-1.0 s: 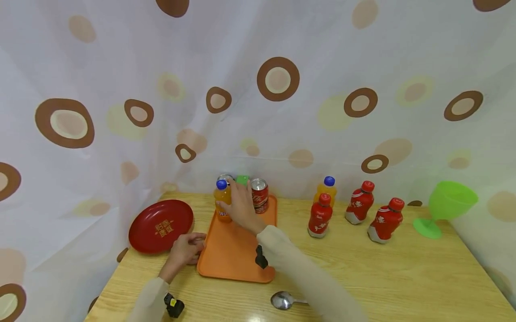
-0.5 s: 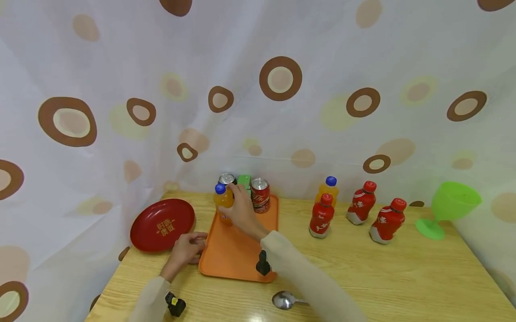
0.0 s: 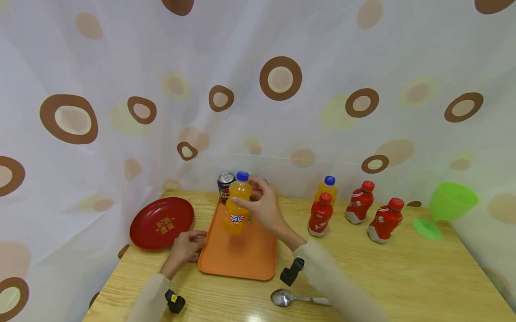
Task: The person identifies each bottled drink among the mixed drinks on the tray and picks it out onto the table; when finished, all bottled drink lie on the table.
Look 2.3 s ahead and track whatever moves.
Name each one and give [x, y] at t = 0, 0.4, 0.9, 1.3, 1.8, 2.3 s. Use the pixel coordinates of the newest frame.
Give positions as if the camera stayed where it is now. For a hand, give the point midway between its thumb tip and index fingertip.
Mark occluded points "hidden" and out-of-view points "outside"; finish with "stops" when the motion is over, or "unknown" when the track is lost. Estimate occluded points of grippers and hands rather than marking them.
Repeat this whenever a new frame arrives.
orange Fanta bottle with blue cap: [238, 205] [263, 212] [295, 215] [324, 216] [351, 222] [351, 226]
right hand: [246, 188] [269, 193] [301, 198] [334, 200] [359, 208] [359, 213]

